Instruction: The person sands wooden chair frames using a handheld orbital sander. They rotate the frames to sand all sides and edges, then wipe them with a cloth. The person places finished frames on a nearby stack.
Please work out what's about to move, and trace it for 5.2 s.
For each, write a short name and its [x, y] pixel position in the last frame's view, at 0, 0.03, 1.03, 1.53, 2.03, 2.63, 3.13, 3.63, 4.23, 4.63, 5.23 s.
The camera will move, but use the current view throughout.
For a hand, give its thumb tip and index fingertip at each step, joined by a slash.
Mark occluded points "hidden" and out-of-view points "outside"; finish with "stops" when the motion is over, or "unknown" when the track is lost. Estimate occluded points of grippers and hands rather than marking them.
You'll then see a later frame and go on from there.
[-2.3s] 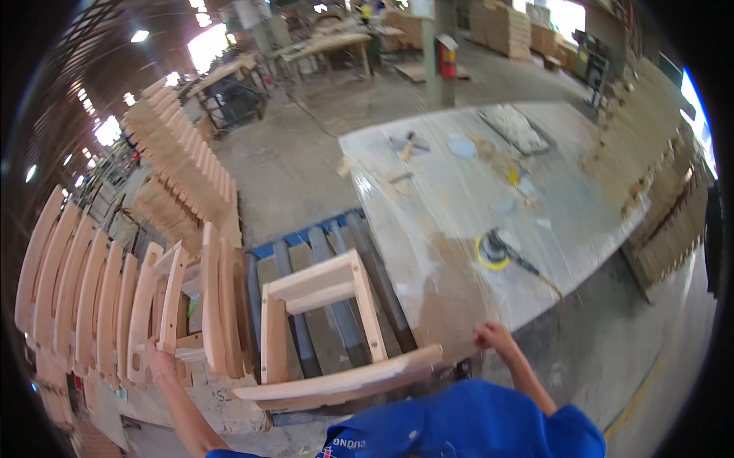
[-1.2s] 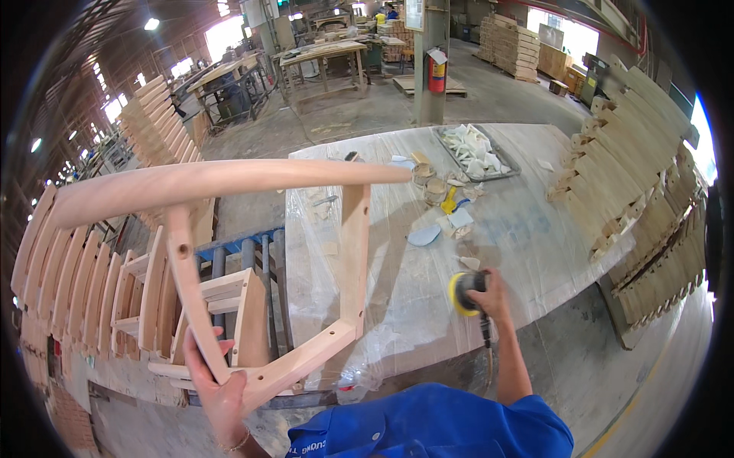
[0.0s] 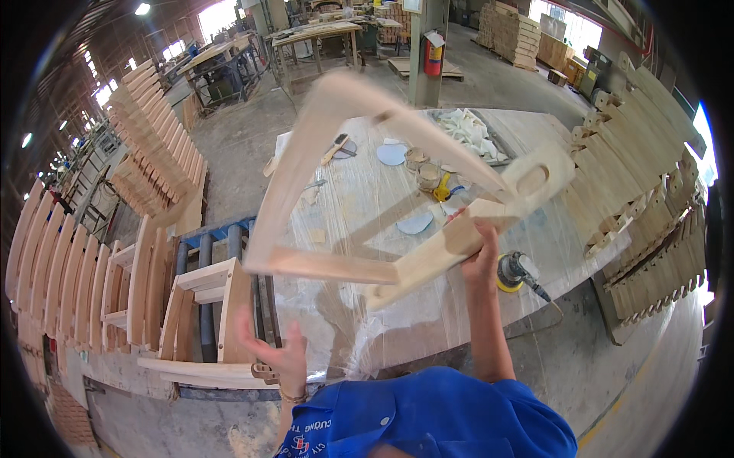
wooden chair side frame: [390, 200] [389, 196] [334, 271] [344, 279] [340, 284] [345, 286] [333, 287] [331, 289] [337, 283] [333, 285] [329, 286]
yellow and black orbital sander: [512, 271] [512, 271] [507, 273] [505, 274] [509, 273] [348, 319] [348, 326] [373, 317] [374, 287] [399, 284] [394, 284]
left hand: [298, 324]/[247, 311] [295, 321]/[242, 305] [294, 316]/[274, 314] [300, 322]/[285, 320] [293, 331]/[279, 328] [315, 341]/[290, 336] [304, 328]/[292, 330] [303, 325]/[292, 326] [298, 325]/[283, 324] [295, 326]/[277, 324] [280, 314]/[267, 313]
right hand: [476, 223]/[471, 202] [472, 228]/[467, 207] [503, 273]/[514, 253] [506, 277]/[516, 246] [507, 276]/[519, 247] [358, 331]/[330, 314] [356, 339]/[324, 325] [379, 330]/[350, 316] [377, 297]/[357, 274] [404, 295]/[387, 268] [400, 295]/[385, 268]

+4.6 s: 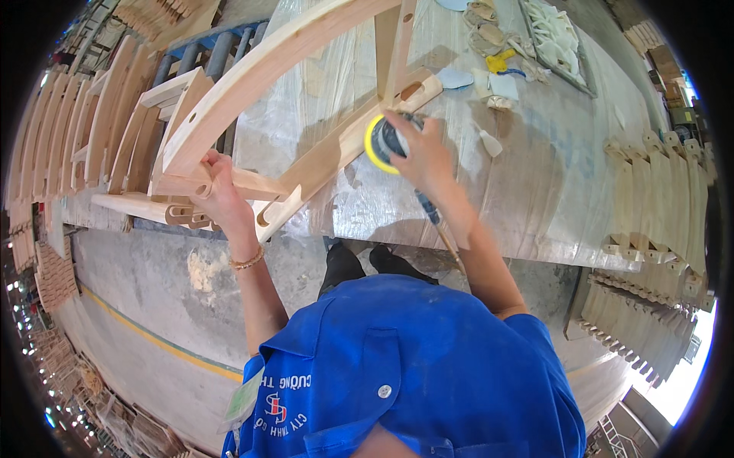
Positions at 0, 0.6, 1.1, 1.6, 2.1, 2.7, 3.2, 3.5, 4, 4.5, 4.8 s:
wooden chair side frame: [298, 114] [293, 113] [288, 102] [285, 100] [275, 91] [256, 65] [276, 42] [354, 13] [428, 38] [445, 66] [418, 66]
yellow and black orbital sander: [393, 141] [386, 134] [385, 132] [375, 151] [371, 184] [366, 80] [389, 62] [413, 85] [524, 150] [571, 199] [582, 207]
left hand: [230, 161]/[208, 156] [215, 142]/[199, 140] [207, 130]/[196, 128] [219, 128]/[210, 126] [211, 115]/[198, 109] unknown
right hand: [395, 158]/[385, 114] [390, 155]/[383, 112] [387, 163]/[382, 120] [381, 181]/[374, 136] [387, 198]/[389, 149] [391, 76]/[342, 47] [404, 61]/[370, 32] [416, 104]/[386, 65] [461, 165]/[452, 105] [525, 196]/[547, 172] [480, 144]/[490, 126]

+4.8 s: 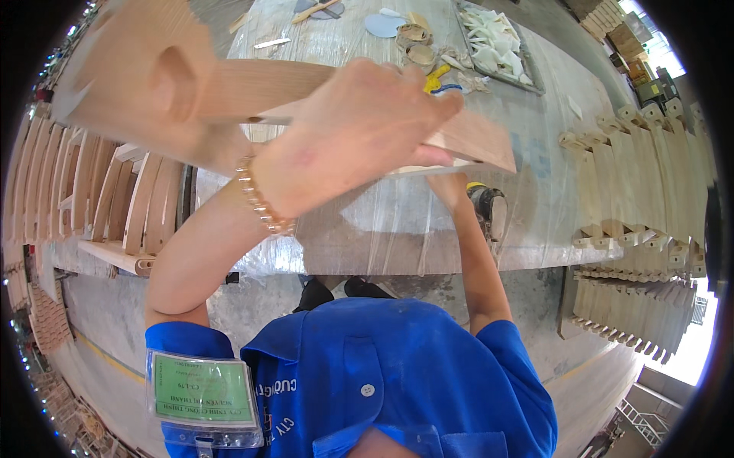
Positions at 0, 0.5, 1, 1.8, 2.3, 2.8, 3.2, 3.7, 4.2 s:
wooden chair side frame: [304, 114] [313, 118] [313, 124] [309, 205] [311, 207] [310, 205] [311, 207] [324, 206] [321, 211]
yellow and black orbital sander: [484, 206] [484, 206] [484, 206] [467, 211] [397, 198] [383, 186] [375, 192] [368, 150] [247, 170]
left hand: [433, 154]/[445, 97] [348, 136]/[389, 87] [248, 155]/[230, 141] [247, 216]/[243, 209] [249, 216]/[245, 208] [248, 218]/[245, 208] [249, 217]/[246, 206] [264, 211]/[261, 203] [248, 213]/[257, 205]
right hand: [422, 166]/[431, 147] [500, 145]/[508, 124] [453, 148]/[460, 95] [464, 214]/[478, 179] [406, 214]/[391, 179] [389, 206]/[373, 168] [388, 209]/[368, 170] [387, 150]/[378, 111] [269, 160]/[268, 117]

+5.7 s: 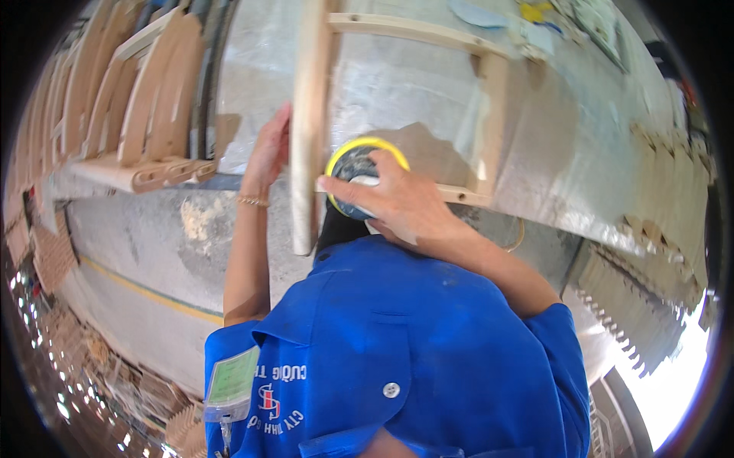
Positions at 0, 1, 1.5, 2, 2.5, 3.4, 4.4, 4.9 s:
wooden chair side frame: [396, 109] [392, 109] [325, 20] [240, 41] [252, 76] [311, 10] [373, 22] [387, 19]
yellow and black orbital sander: [366, 180] [504, 112] [544, 152] [370, 92] [311, 119] [446, 150] [373, 110] hidden
left hand: [292, 106]/[306, 108] [318, 112]/[310, 104] [211, 72]/[183, 28] [251, 124]/[235, 90] [247, 144]/[236, 131] [208, 42]/[167, 2] [561, 51]/outside [543, 52]/outside
right hand: [371, 212]/[326, 180] [497, 123]/[514, 84] [544, 166]/[577, 122] [375, 116]/[356, 62] [321, 139]/[290, 87] [455, 169]/[450, 98] [375, 105]/[362, 77] [347, 88]/[345, 59]

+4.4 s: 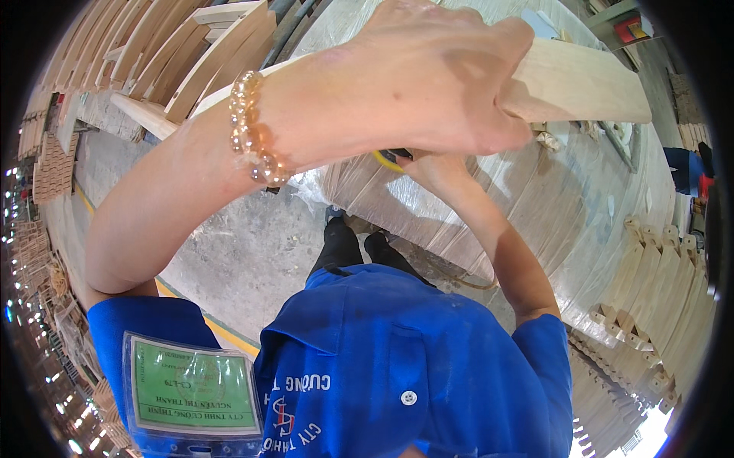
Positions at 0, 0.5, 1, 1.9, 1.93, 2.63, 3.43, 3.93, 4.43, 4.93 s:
wooden chair side frame: [424, 92] [434, 91] [430, 82] [490, 111] [493, 110] [550, 96] [542, 95] [543, 95] [550, 92] [514, 12]
yellow and black orbital sander: [396, 157] hidden hidden [370, 189] [369, 192] [412, 135] [428, 136] [421, 138] [422, 144] [523, 227]
left hand: [543, 138]/[506, 57] [532, 138]/[490, 64] [508, 123]/[485, 66] [504, 146]/[495, 70] [506, 148]/[499, 69] [486, 145]/[499, 30] [485, 150]/[489, 29] [494, 152]/[487, 27] [484, 143]/[498, 32] [357, 17]/outside
right hand: [399, 153]/[396, 126] [381, 131]/[387, 106] [377, 120]/[383, 95] [369, 184]/[373, 157] [369, 185]/[371, 156] [396, 139]/[408, 96] [410, 147]/[415, 105] [408, 149]/[406, 112] [410, 159]/[402, 121] [516, 246]/[559, 209]

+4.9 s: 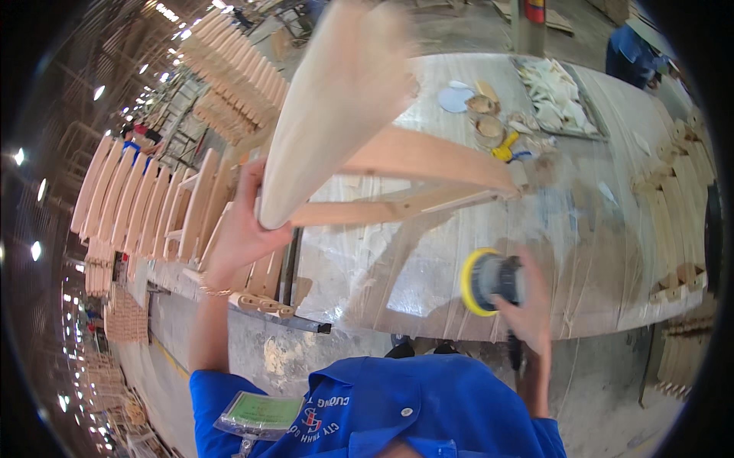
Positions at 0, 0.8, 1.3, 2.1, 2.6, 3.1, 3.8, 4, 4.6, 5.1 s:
wooden chair side frame: [367, 155] [329, 271] [350, 270] [362, 266] [378, 279] [380, 270] [356, 264] [353, 271] [355, 263] [357, 261]
yellow and black orbital sander: [493, 283] [347, 286] [370, 304] [477, 287] [531, 300] [537, 275] [537, 270] [538, 274] [523, 325] [546, 320]
left hand: [291, 223]/[277, 164] [308, 286]/[286, 256] [308, 293]/[285, 260] [315, 299]/[286, 269] [304, 295]/[320, 293] [326, 307]/[320, 288] [307, 251]/[288, 218] [305, 258]/[285, 224] [311, 256]/[287, 216] [310, 252]/[287, 214]
right hand: [501, 300]/[519, 247] [369, 333]/[318, 298] [378, 343]/[371, 296] [481, 317]/[490, 282] [535, 306]/[561, 274] [444, 255]/[453, 239] [534, 279]/[552, 245] [541, 272]/[561, 241] [516, 354]/[523, 315] [537, 343]/[562, 307]

